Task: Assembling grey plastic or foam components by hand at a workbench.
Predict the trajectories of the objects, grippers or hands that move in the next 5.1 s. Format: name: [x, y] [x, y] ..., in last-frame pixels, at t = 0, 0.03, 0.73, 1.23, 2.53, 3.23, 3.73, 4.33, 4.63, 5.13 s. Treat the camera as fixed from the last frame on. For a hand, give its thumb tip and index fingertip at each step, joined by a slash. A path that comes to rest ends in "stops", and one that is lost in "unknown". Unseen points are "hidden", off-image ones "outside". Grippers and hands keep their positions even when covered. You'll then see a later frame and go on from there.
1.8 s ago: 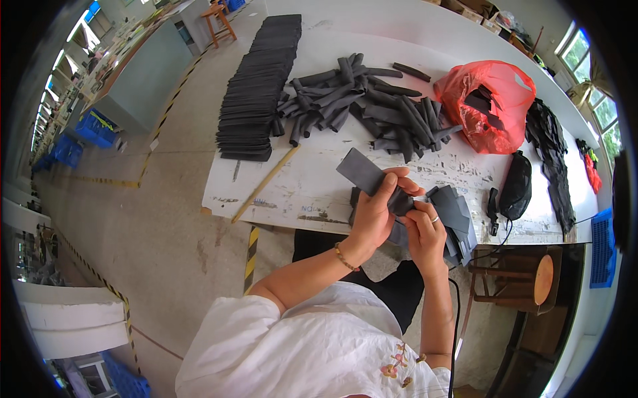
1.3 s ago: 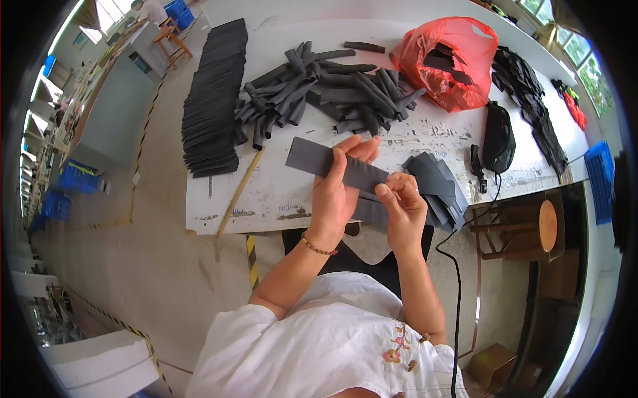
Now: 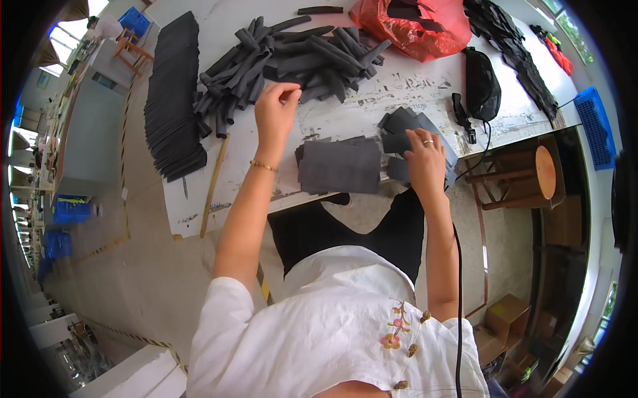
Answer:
grey fabric sleeve: hidden hidden [321, 54] [295, 77] [305, 120] [312, 126] [291, 128] [296, 143] [294, 139] [301, 140]
dark flat plastic strip: [404, 143] [403, 143] [429, 114] [391, 140] [376, 159] [381, 150] [367, 165] [354, 162] [343, 154] hidden
left hand: [304, 97]/[299, 95] [307, 89]/[302, 86] [323, 57]/[322, 60] [309, 88]/[303, 84] [303, 115]/[308, 112] [317, 125]/[312, 109] [312, 121]/[326, 109] [328, 136]/[343, 131] [321, 129]/[333, 124] [308, 127]/[324, 113]
right hand: [412, 151]/[414, 137] [412, 150]/[413, 133] [429, 122]/[432, 106] [381, 151]/[394, 147] [368, 171]/[370, 148] [373, 156]/[371, 142] [345, 177]/[353, 146] [341, 178]/[344, 162] [350, 171]/[352, 160] [353, 166]/[358, 159]

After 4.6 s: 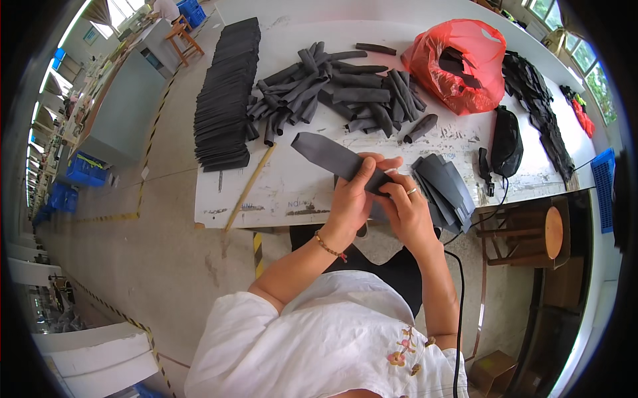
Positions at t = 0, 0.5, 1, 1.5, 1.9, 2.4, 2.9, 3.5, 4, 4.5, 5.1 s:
grey fabric sleeve: [341, 161] [345, 163] [346, 164] [364, 165] [373, 171] [388, 171] [403, 181] [403, 181] [403, 181] [403, 181] hidden
grey fabric sleeve: hidden hidden hidden hidden hidden hidden [360, 95] [360, 97] [340, 101] [387, 151] [394, 166]
dark flat plastic strip: hidden hidden hidden hidden hidden hidden hidden [432, 181] [431, 161] [425, 182] [414, 203]
left hand: [368, 157]/[378, 155] [359, 153]/[373, 144] [356, 152]/[372, 145] [355, 151]/[376, 138] [337, 146]/[349, 140] [365, 147]/[362, 146] [384, 109]/[371, 119] [356, 93]/[354, 87] [334, 92]/[340, 103] [394, 147]/[403, 140] [409, 201]/[415, 175]
right hand: [383, 200]/[388, 190] [387, 195]/[393, 190] [379, 193]/[387, 185] [391, 175]/[388, 180] [396, 185]/[399, 184] [415, 186]/[418, 190] [431, 192]/[440, 180] [425, 184]/[429, 181] [436, 158]/[449, 148] [432, 173]/[438, 172] [413, 214]/[420, 202]

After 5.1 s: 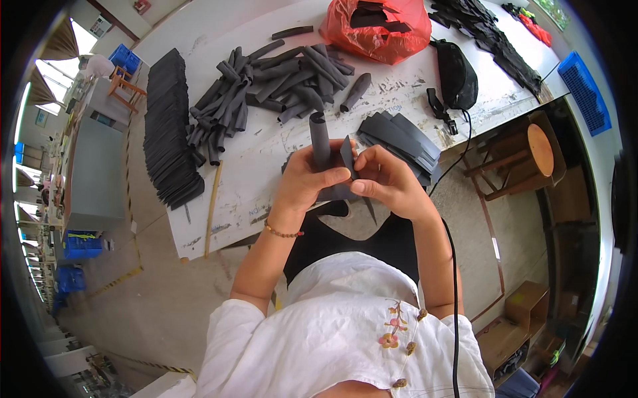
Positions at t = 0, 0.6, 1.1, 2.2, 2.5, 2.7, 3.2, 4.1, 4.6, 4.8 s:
grey fabric sleeve: [320, 144] [319, 149] [291, 150] [287, 144] [283, 145] [275, 147] [277, 153] [288, 157] [281, 156] [287, 155]
dark flat plastic strip: [354, 174] [351, 185] [331, 158] [354, 159] [355, 153] [346, 157] [341, 174] hidden hidden hidden
dark flat plastic strip: hidden [369, 198] [397, 142] hidden hidden hidden hidden hidden hidden hidden
left hand: [347, 174]/[348, 144] [345, 178]/[348, 152] [308, 138]/[313, 126] [291, 133]/[302, 135] [297, 137]/[305, 132] [300, 144]/[298, 128] [298, 141]/[314, 132] [285, 142]/[300, 128] [261, 140]/[280, 122] [271, 140]/[285, 122]
right hand: [354, 186]/[361, 170] [359, 184]/[361, 177] [377, 146]/[392, 138] [354, 168]/[337, 153] [363, 165]/[341, 144] [334, 170]/[324, 138] [328, 183]/[330, 166] [335, 169]/[336, 165] [336, 159]/[340, 154] [329, 156]/[332, 154]

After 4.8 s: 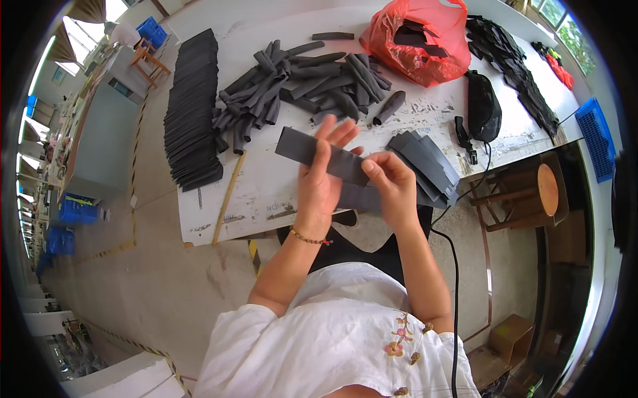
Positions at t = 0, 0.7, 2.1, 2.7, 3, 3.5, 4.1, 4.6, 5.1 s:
grey fabric sleeve: [324, 157] [335, 169] [348, 174] [348, 174] [348, 174] [348, 174] [348, 174] hidden hidden
grey fabric sleeve: [389, 107] [389, 107] [391, 103] [316, 109] [314, 121] [324, 127] [319, 138] [307, 145] [317, 151]
dark flat plastic strip: hidden hidden [413, 163] [384, 161] [374, 172] [380, 166] [385, 164] [373, 182] [365, 178]
left hand: [315, 139]/[330, 125] [294, 151]/[303, 146] [387, 109]/[377, 106] [317, 111]/[325, 112] [317, 118]/[322, 118] [328, 126]/[335, 124] [338, 144]/[328, 128] [342, 140]/[354, 139] [346, 145]/[358, 146]
right hand: [365, 166]/[367, 164] [375, 172]/[378, 170] [406, 168]/[414, 160] [382, 165]/[395, 154] [363, 186]/[380, 170] [373, 166]/[374, 149] [369, 167]/[371, 148] [361, 187]/[369, 172] [360, 183]/[363, 169]

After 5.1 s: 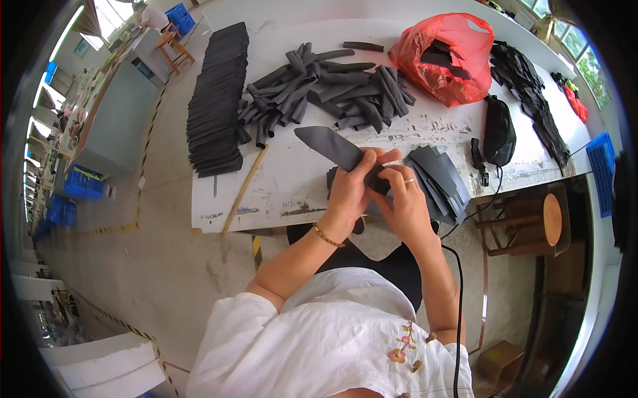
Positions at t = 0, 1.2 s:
left hand: [370, 151]/[381, 154] [348, 142]/[364, 137]

